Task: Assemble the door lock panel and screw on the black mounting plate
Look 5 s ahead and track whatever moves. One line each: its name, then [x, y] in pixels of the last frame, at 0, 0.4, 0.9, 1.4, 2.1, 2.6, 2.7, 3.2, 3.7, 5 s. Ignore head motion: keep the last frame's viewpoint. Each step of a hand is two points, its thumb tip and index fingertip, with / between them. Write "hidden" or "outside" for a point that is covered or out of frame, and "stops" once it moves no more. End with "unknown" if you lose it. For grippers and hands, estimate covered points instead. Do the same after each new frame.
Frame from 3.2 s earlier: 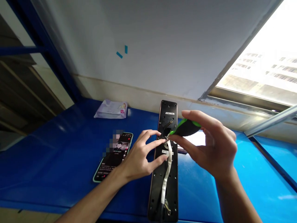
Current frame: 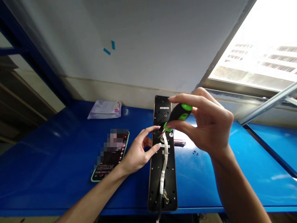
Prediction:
green and black screwdriver: [175, 116] [178, 114] [246, 126] [233, 140] [269, 144] [281, 150] [279, 150] [292, 165] outside outside
small black screw: hidden hidden hidden hidden [193, 150] [189, 155] [190, 156] [185, 162] [185, 170] hidden
left hand: [160, 144]/[159, 129] [161, 144]/[158, 126] [197, 141]/[201, 138] [191, 149]/[192, 153] [195, 153]/[196, 152] [190, 157]/[191, 158] [191, 159]/[190, 160] [187, 164]/[186, 166] [192, 173]/[188, 175] [163, 191]/[159, 153]
right hand: [168, 122]/[170, 99] [167, 121]/[171, 98] [232, 124]/[253, 107] [225, 138]/[236, 128] [245, 140]/[293, 127] [257, 145]/outside [250, 146]/outside [258, 155]/outside [265, 171]/outside outside

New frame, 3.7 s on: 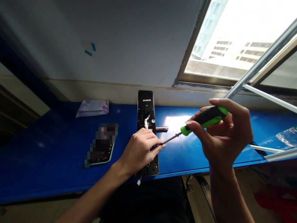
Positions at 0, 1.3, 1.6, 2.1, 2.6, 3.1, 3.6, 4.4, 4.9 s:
green and black screwdriver: [200, 122] [181, 171] [177, 175] [176, 182] [174, 171] [175, 181] [177, 170] [177, 173] [178, 177]
left hand: [165, 145]/[163, 148] [146, 163]/[142, 137] [146, 163]/[143, 138] [146, 164]/[143, 139] [146, 164]/[144, 139] [146, 165]/[146, 141] stops
right hand: [187, 122]/[210, 103] [171, 172]/[186, 162] [181, 175]/[182, 166] [176, 180]/[180, 179] [184, 170]/[177, 154] [175, 177]/[179, 171] [185, 168]/[178, 150] [184, 171]/[179, 158] [173, 172]/[178, 164]

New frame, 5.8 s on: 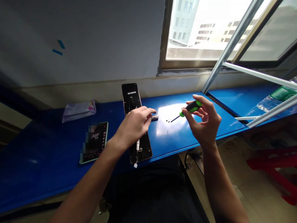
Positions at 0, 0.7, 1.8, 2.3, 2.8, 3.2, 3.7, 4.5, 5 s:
green and black screwdriver: [188, 110] [186, 112] [181, 112] [183, 109] [155, 115] [129, 144] [120, 159] [114, 165] [112, 159]
small black screw: hidden hidden [163, 123] [159, 127] [141, 137] [124, 156] hidden hidden hidden
left hand: [151, 116]/[156, 114] [161, 122]/[163, 124] [161, 127]/[162, 125] [157, 130]/[155, 131] [142, 139]/[141, 138] [125, 157]/[133, 151] [124, 165]/[133, 159] [135, 162]/[135, 154] [135, 161]/[136, 152]
right hand: [184, 112]/[193, 96] [182, 114]/[188, 103] [176, 115]/[184, 103] [175, 114]/[191, 93] [145, 118]/[154, 90] [128, 149]/[115, 130] [120, 160]/[101, 153] [116, 162]/[99, 151] [126, 155]/[95, 142]

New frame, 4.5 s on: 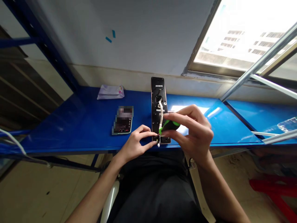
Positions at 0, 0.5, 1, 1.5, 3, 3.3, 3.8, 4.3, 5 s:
green and black screwdriver: [168, 128] [166, 124] [169, 126] [167, 121] [167, 121] [183, 115] [200, 109] [213, 106] [201, 78]
small black screw: hidden hidden hidden hidden hidden hidden [189, 116] [181, 115] [167, 101]
left hand: [156, 142]/[157, 136] [156, 142]/[157, 135] [156, 142]/[157, 135] [155, 142]/[157, 135] [155, 141]/[156, 135] [153, 132]/[157, 127] [174, 117]/[177, 118] [176, 119]/[176, 118] [168, 106]/[164, 108]
right hand: [165, 128]/[164, 114] [171, 126]/[163, 108] [168, 128]/[169, 112] [174, 122]/[168, 105] [167, 121]/[162, 105] [185, 115]/[191, 100] [200, 107]/[200, 100] [212, 107]/[226, 97] [193, 85]/[215, 56]

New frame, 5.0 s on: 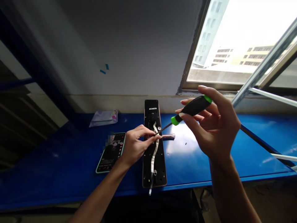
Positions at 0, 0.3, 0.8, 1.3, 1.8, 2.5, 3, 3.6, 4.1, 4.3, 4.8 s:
green and black screwdriver: [188, 111] [154, 97] [143, 107] [144, 104] [143, 103] [145, 104] [140, 104] [144, 105] [143, 102] [145, 104] [147, 106]
small black screw: [156, 134] [144, 122] hidden hidden hidden hidden hidden hidden hidden hidden hidden
left hand: [160, 136]/[156, 138] [150, 129]/[147, 124] [149, 135]/[146, 127] [147, 131]/[145, 122] [146, 132]/[145, 123] stops
right hand: [182, 117]/[199, 88] [151, 103]/[149, 79] [143, 111]/[135, 97] [148, 104]/[140, 93] [144, 101]/[139, 90] [145, 101]/[141, 90] [145, 103]/[131, 92] [145, 100]/[139, 93] [149, 100]/[136, 88] [144, 104]/[141, 94] [145, 103]/[144, 95]

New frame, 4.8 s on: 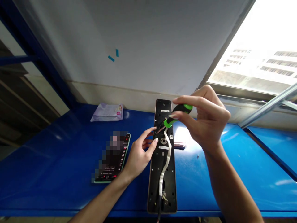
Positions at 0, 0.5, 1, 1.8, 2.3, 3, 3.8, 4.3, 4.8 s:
green and black screwdriver: [175, 116] [168, 113] [172, 114] [230, 142] [237, 145] outside [262, 154] [219, 136] [211, 142]
small black screw: hidden hidden hidden hidden hidden [200, 159] [179, 161] [177, 162] [179, 157]
left hand: [158, 140]/[156, 129] [158, 139]/[157, 129] [156, 138]/[156, 128] [195, 151]/[199, 156] [196, 155]/[197, 158] [201, 163]/[196, 162] [181, 165]/[178, 164] [175, 158]/[172, 160] [177, 165]/[175, 152]
right hand: [171, 112]/[174, 100] [170, 111]/[162, 94] [168, 117]/[165, 96] [226, 138]/[233, 127] [234, 140]/[245, 130] [274, 149]/outside [235, 144]/[296, 129] [203, 140]/[234, 104] [196, 146]/[223, 122]

